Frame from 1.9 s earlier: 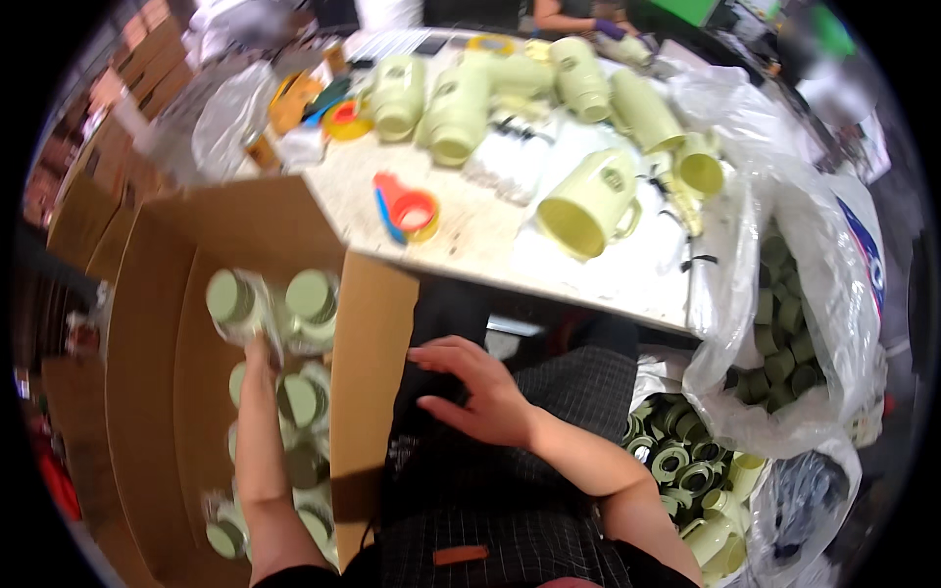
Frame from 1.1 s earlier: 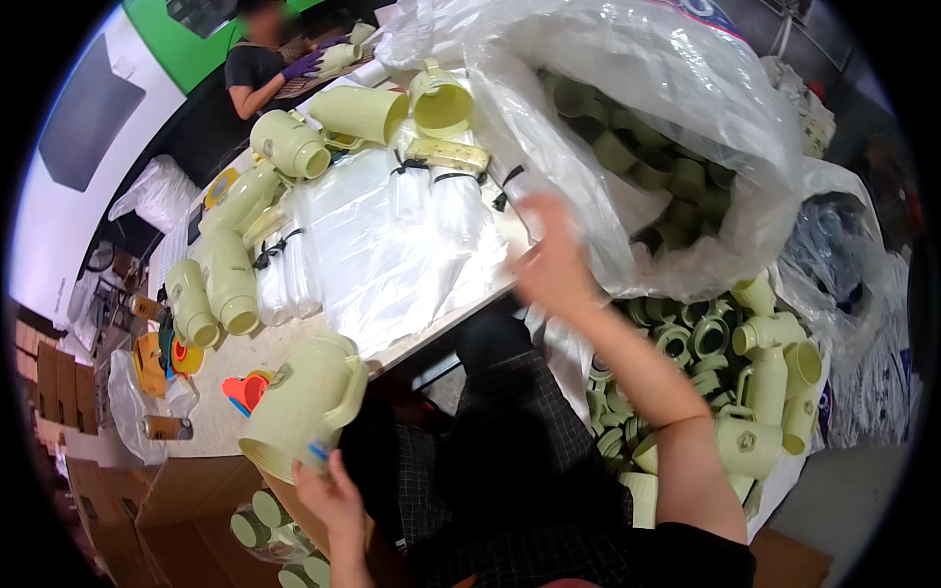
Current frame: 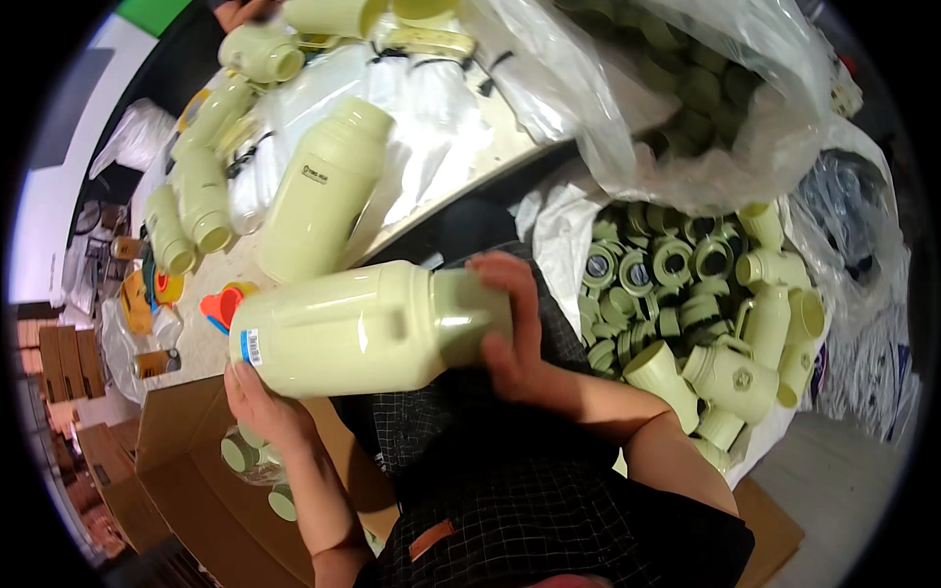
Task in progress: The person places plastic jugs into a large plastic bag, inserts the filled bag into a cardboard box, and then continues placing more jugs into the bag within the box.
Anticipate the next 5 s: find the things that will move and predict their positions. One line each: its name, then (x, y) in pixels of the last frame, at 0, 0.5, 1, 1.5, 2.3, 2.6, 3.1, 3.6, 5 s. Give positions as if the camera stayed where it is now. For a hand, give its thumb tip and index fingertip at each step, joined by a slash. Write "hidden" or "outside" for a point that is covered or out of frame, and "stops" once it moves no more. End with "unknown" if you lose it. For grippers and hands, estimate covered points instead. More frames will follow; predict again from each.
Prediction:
pale green jug body: (341, 329) (432, 288) (395, 258) (382, 320) (369, 445) (377, 449) (397, 385) (396, 313) (350, 397)
green cup-shaped cap: (470, 316) hidden hidden hidden hidden hidden hidden (391, 399) hidden
green base ring: hidden hidden hidden (615, 261) (463, 343) (468, 340) (498, 297) (503, 311) (411, 292)
left hand: (237, 363)/(248, 341) (387, 324)/(367, 270) (395, 396)/(358, 345) (369, 385)/(369, 353) (406, 416)/(400, 380) (419, 421)/(402, 384) (447, 442)/(432, 396) (392, 192)/(387, 196) (399, 431)/(366, 416)
right hand: (476, 342)/(487, 272) (597, 287)/(604, 275) (603, 235)/(628, 221) (612, 262)/(600, 250) (491, 411)/(457, 359) (489, 394)/(461, 350) (495, 275)/(481, 251) (469, 284)/(460, 260) (463, 415)/(451, 383)

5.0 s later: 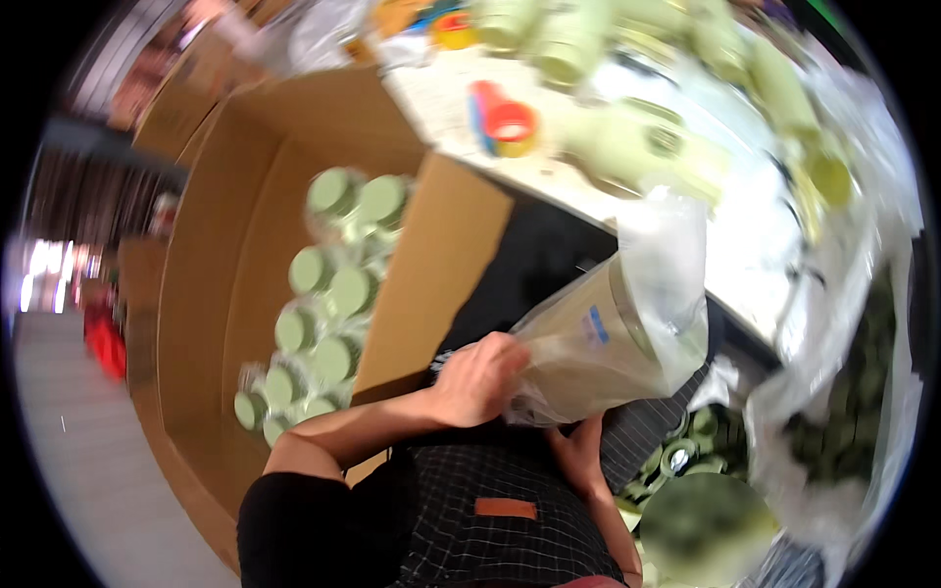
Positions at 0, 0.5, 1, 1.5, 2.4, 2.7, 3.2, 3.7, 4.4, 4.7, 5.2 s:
pale green jug body: (584, 345) (258, 327) (259, 391) hidden hidden hidden hidden hidden hidden hidden hidden
green cup-shaped cap: hidden (238, 337) (252, 379) hidden hidden hidden hidden hidden hidden hidden hidden
clear plastic bag: (625, 309) (260, 322) (260, 395) hidden hidden hidden hidden hidden hidden hidden hidden
pale green jug body: (642, 586) (642, 586) (642, 586) (642, 586) (534, 353) (504, 334) (557, 310) (560, 258) (601, 354) (602, 355) (586, 363)
green cup-shaped cap: hidden hidden hidden hidden hidden hidden (684, 386) (651, 377) (525, 407) (525, 410) (533, 415)
green base ring: hidden hidden hidden hidden hidden hidden hidden hidden (647, 543) (661, 551) (670, 425)
left hand: (513, 378)/(522, 347) (245, 363)/(255, 362) (245, 378)/(232, 367) (623, 377)/(645, 370) (520, 292)/(528, 274) (485, 284)/(492, 277) (528, 282)/(542, 288) (520, 257)/(514, 212) (575, 322)/(574, 305) (578, 325)/(579, 308) (561, 351)/(571, 323)
right hand: (545, 415)/(562, 385) (405, 418)/(375, 347) (534, 415)/(549, 385) (606, 507)/(618, 505) (646, 433)/(659, 434) (634, 437)/(643, 437) (733, 408)/(722, 349) (682, 396)/(675, 360) (638, 531)/(648, 541) (663, 535)/(665, 546) (651, 433)/(680, 422)

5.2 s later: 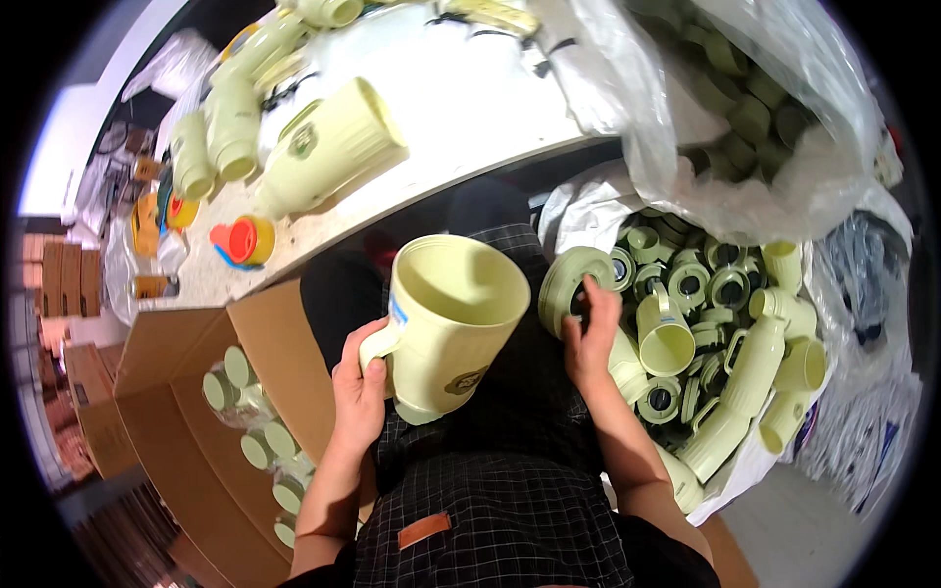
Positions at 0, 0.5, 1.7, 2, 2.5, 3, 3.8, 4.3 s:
pale green jug body: (451, 323) (482, 343) (483, 362) (471, 345) (458, 328) (458, 328) (249, 409) (327, 500)
green cup-shaped cap: (419, 412) hidden (388, 395) (389, 373) hidden hidden (356, 469) (318, 500)
green base ring: (576, 291) (505, 303) (550, 322) (529, 290) (507, 267) (507, 267) (152, 379) hidden
clear plastic bag: hidden hidden hidden (399, 117) (398, 139) (467, 193) (232, 408) (331, 502)
left hand: (380, 353)/(381, 321) (411, 359)/(414, 323) (396, 216)/(399, 204) (421, 146)/(419, 150) (394, 116)/(404, 127) (368, 200)/(377, 215) (306, 470)/(285, 465) (330, 517)/(322, 523)
right hand: (568, 313)/(583, 280) (515, 380)/(499, 302) (506, 245)/(485, 259) (479, 238)/(466, 238) (477, 192)/(475, 188) (565, 160)/(561, 158) (364, 472)/(316, 432) (455, 364)/(431, 333)

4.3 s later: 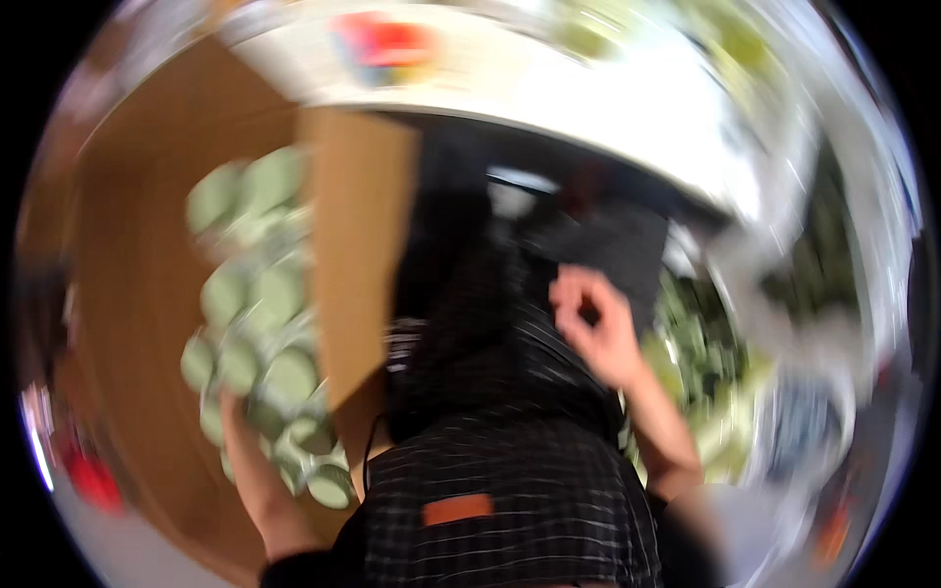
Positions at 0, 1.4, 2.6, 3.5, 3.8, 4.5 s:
pale green jug body: hidden (596, 283) (601, 212) (589, 274) (596, 276) (590, 284)
green cup-shaped cap: hidden hidden (634, 309) (534, 341) (535, 346) (510, 346)
green base ring: hidden hidden hidden (589, 402) (597, 404) (657, 309)
left hand: (244, 389)/(229, 391) (538, 263)/(543, 236) (548, 195)/(508, 137) (558, 260)/(549, 233) (563, 258)/(558, 234) (537, 266)/(547, 244)
right hand: (562, 316)/(562, 276) (775, 252)/(784, 250) (651, 316)/(646, 284) (583, 400)/(590, 395) (589, 405)/(591, 405) (663, 313)/(694, 308)

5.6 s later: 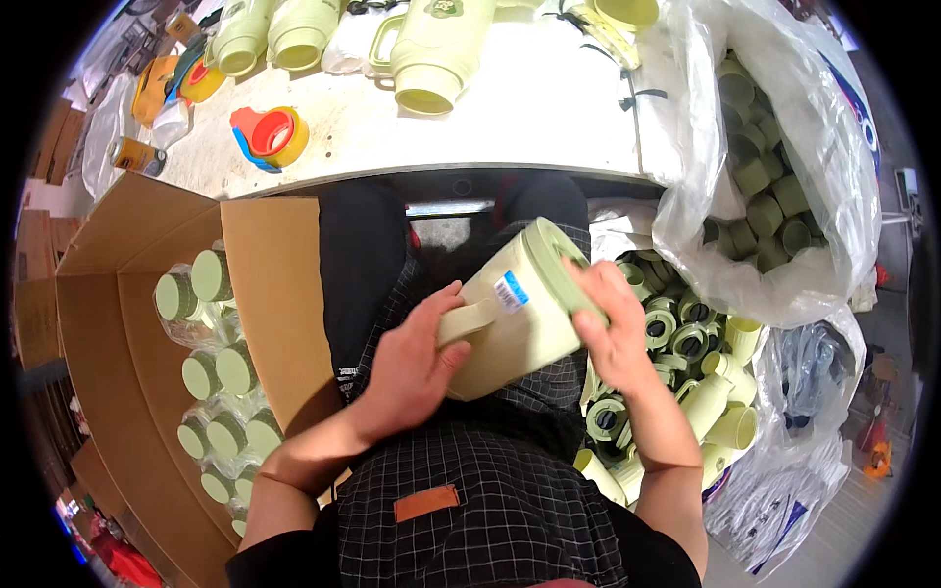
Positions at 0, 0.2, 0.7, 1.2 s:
pale green jug body: (507, 320) (502, 306) (519, 309) (514, 293)
green base ring: (566, 272) (556, 246) (568, 256) (572, 268)
left hand: (467, 342)/(461, 289) (495, 364)/(474, 302) (475, 342)/(483, 317) (501, 107)/(495, 118)
right hand: (570, 316)/(562, 262) (558, 268)/(555, 236) (570, 276)/(561, 238) (583, 217)/(570, 213)

